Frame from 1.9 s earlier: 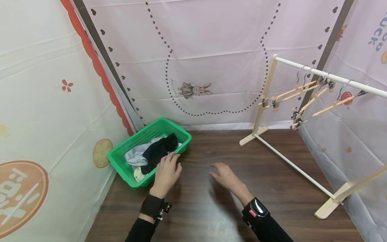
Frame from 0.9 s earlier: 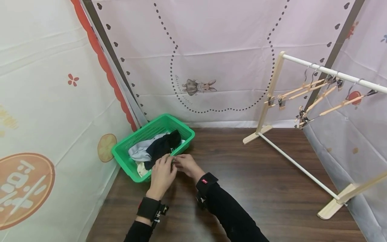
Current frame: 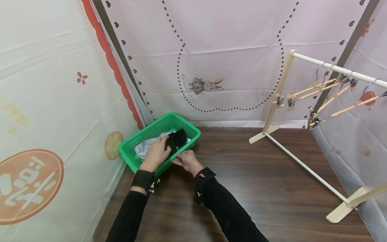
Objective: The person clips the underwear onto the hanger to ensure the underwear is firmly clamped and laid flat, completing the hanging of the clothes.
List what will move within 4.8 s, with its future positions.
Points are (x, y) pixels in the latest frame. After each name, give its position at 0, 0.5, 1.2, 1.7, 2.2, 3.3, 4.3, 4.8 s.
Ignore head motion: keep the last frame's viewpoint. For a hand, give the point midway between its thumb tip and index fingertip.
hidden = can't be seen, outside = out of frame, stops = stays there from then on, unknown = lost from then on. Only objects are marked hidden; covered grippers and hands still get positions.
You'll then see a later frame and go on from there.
black underwear: (174, 141) (174, 141) (171, 144) (165, 142) (164, 130) (199, 135) (232, 167) (233, 168)
left hand: (162, 141) (166, 143) (159, 142) (151, 126) (147, 112) (182, 115) (214, 154) (214, 172)
right hand: (169, 153) (170, 153) (171, 153) (171, 153) (170, 153) (211, 151) (235, 173) (232, 183)

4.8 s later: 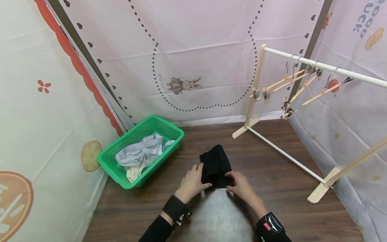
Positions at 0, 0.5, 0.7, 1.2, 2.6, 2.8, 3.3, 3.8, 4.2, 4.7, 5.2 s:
black underwear: (215, 167) (214, 167) (215, 166) (206, 169) (209, 165) (207, 165) (203, 163) (201, 161) stops
left hand: (199, 172) (193, 180) (192, 180) (170, 162) (203, 163) (200, 170) (197, 171) (199, 175) (199, 174) (193, 164) (192, 164)
right hand: (218, 180) (217, 181) (217, 178) (229, 163) (225, 178) (220, 180) (213, 183) (206, 176) (206, 176) (228, 173) (293, 167)

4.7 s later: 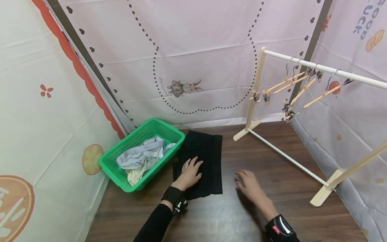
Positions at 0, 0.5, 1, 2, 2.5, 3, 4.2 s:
wooden clip hanger: (322, 96) (322, 96) (322, 96) (322, 96) (322, 96) (326, 98) (335, 92)
left hand: (194, 166) (193, 167) (193, 167) (234, 152) (277, 125) (295, 114) (309, 105)
right hand: (229, 176) (295, 169) (348, 170) (352, 162) stops

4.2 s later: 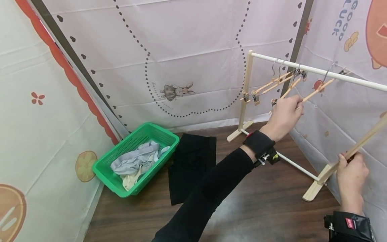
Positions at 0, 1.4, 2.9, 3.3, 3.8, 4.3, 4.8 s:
wooden clip hanger: (318, 91) (219, 155) (224, 159) stops
left hand: (294, 104) (209, 161) (197, 184) (199, 192) (196, 187) (202, 178) (202, 180)
right hand: (336, 154) (336, 155) (298, 176) (234, 182) (221, 182) (220, 179) (218, 178)

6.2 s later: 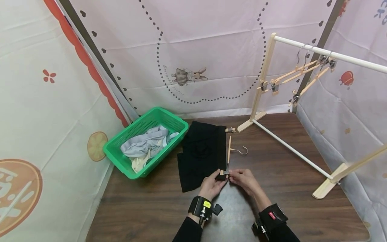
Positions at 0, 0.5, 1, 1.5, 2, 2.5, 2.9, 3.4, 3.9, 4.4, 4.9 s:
black underwear: (203, 155) (204, 151) (207, 152) (207, 157) (208, 161) (210, 161) (211, 162) (209, 165) stops
left hand: (211, 169) (201, 173) (194, 148) (195, 144) (200, 141) (208, 138) (206, 136) (206, 127) (205, 122) (207, 120) (210, 118)
right hand: (222, 171) (224, 172) (226, 147) (224, 143) (218, 137) (216, 132) (217, 127) (220, 122) (219, 123) (218, 121) (216, 122)

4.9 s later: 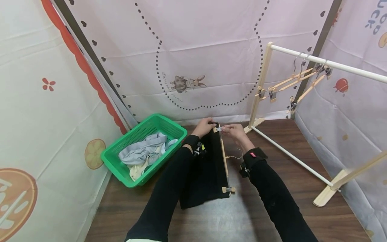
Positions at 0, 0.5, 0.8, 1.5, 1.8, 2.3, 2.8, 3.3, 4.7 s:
black underwear: (206, 169) (206, 170) (207, 171) (204, 173) (204, 173) (204, 173) (200, 168) (200, 168) (270, 181)
wooden clip hanger: (224, 158) (226, 158) (226, 160) (228, 165) (228, 165) (227, 164) (228, 164) (227, 163) (279, 148)
left hand: (208, 124) (209, 127) (207, 130) (209, 146) (214, 158) (220, 171) (223, 171) (220, 173) (269, 155)
right hand: (214, 128) (216, 128) (217, 131) (227, 143) (251, 151) (335, 167) (370, 157) (370, 157) (367, 159)

